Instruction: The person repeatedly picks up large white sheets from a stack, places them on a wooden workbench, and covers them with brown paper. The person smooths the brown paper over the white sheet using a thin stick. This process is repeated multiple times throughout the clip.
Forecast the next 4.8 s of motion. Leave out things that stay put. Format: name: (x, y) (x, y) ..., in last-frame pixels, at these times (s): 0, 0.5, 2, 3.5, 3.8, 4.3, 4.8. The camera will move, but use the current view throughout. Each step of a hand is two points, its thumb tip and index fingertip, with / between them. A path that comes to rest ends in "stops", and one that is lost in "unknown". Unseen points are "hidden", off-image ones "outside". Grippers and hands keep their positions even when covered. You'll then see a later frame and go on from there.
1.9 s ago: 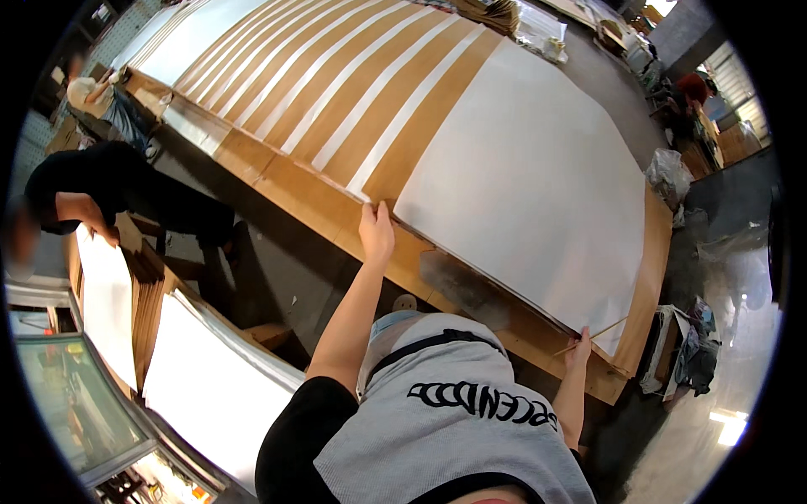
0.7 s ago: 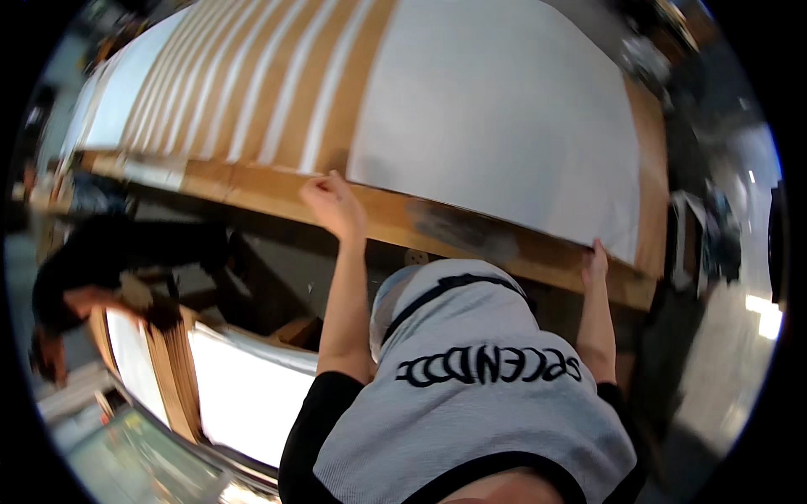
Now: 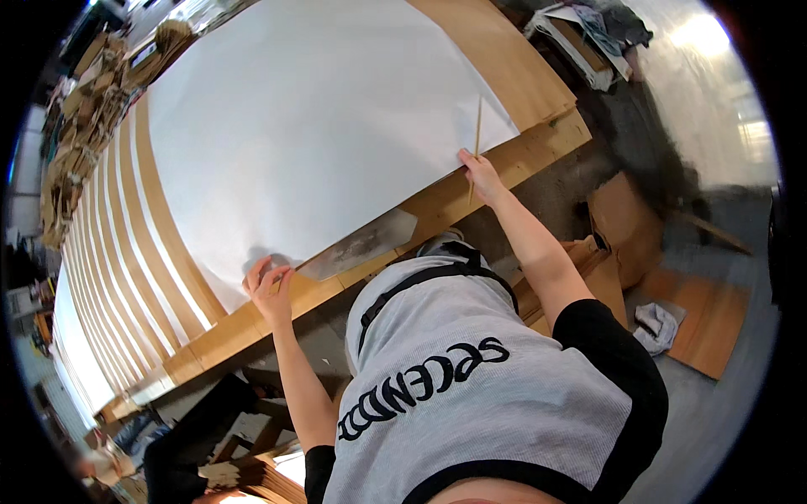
large white sheet: (315, 132) (387, 70) (498, 309) stops
large brown paper sheet: (595, 292) (595, 292) (595, 292) (595, 292) (594, 355) (586, 360) (589, 361)
thin wooden stick: (475, 149) (470, 156) (532, 339) (610, 341) (591, 355) (581, 365) (593, 354)
left hand: (289, 273)/(285, 270) (285, 279)/(282, 277) (542, 295)/(539, 294) (554, 189)/(550, 189) (569, 192)/(565, 193) (591, 212)/(588, 213) (607, 256)/(601, 255)
right hand: (463, 152)/(456, 155) (476, 170)/(483, 168) (525, 339)/(519, 336) (607, 346)/(605, 343) (587, 362)/(588, 357) (578, 367)/(578, 363) (592, 356)/(587, 354)

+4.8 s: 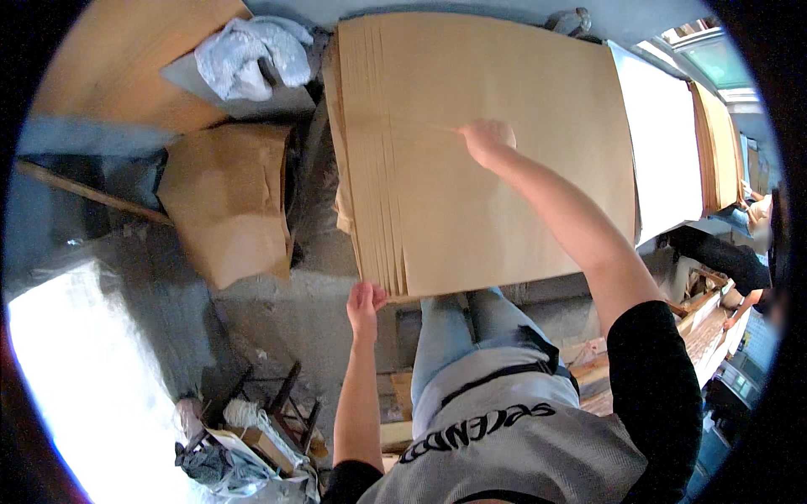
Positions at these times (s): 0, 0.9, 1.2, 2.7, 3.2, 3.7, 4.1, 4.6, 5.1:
large brown paper sheet: (498, 157) (504, 191) (499, 204) (728, 329) hidden outside (562, 483) (547, 455) (550, 454)
thin wooden stick: (451, 130) (477, 164) (565, 233) (678, 482) (604, 502) outside (484, 500) (498, 451) (501, 449)
left hand: (367, 285)/(374, 287) (387, 251)/(393, 248) (448, 301)/(450, 285) unknown
right hand: (464, 136)/(462, 138) (498, 179)/(492, 170) (557, 259)/(553, 263) (681, 466)/(678, 458) unknown

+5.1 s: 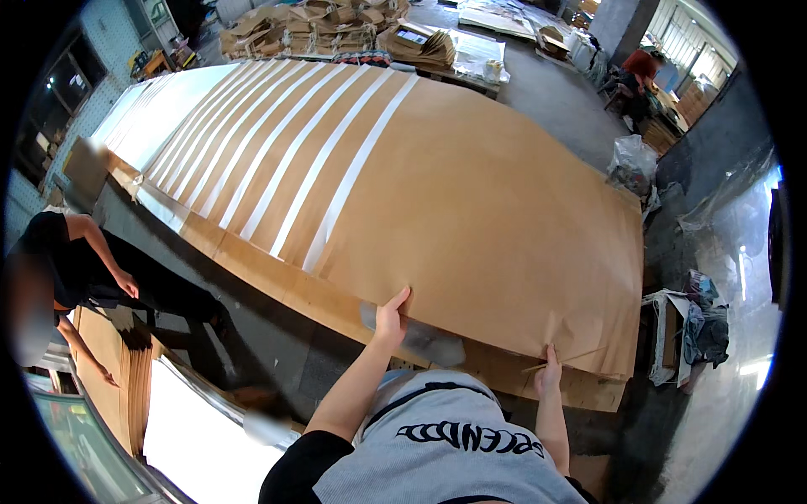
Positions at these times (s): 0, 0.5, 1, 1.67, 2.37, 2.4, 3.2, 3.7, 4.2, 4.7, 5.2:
large brown paper sheet: (485, 220) (470, 230) (472, 234) (477, 226) (478, 220) (478, 224) (482, 243) (498, 254) (498, 254) (526, 258) (517, 242)
thin wooden stick: (561, 362) (567, 358) (571, 359) (568, 358) (563, 355) (566, 354) (560, 357) (556, 367) (513, 369) (487, 363) (463, 357)
flat pointed metal blade: (419, 338) (419, 338) (419, 338) (419, 338) (419, 338) (419, 338) (419, 338) (419, 338) (419, 338) (403, 331) (427, 352)
left hand: (404, 288)/(403, 283) (336, 277)/(342, 283) (331, 274)/(337, 281) (327, 265)/(319, 265) (321, 263)/(316, 265) (320, 263)/(314, 264) (366, 293)/(363, 286) (361, 293)/(359, 288) stops
right hand: (554, 345)/(552, 338) (558, 344)/(556, 338) (557, 346)/(555, 339) (554, 347)/(556, 338) (551, 343)/(555, 335) (552, 344)/(555, 336) (555, 346)/(553, 341) (558, 354)/(552, 359) (511, 378)/(511, 383) (446, 341)/(451, 333) (467, 377)/(472, 366)

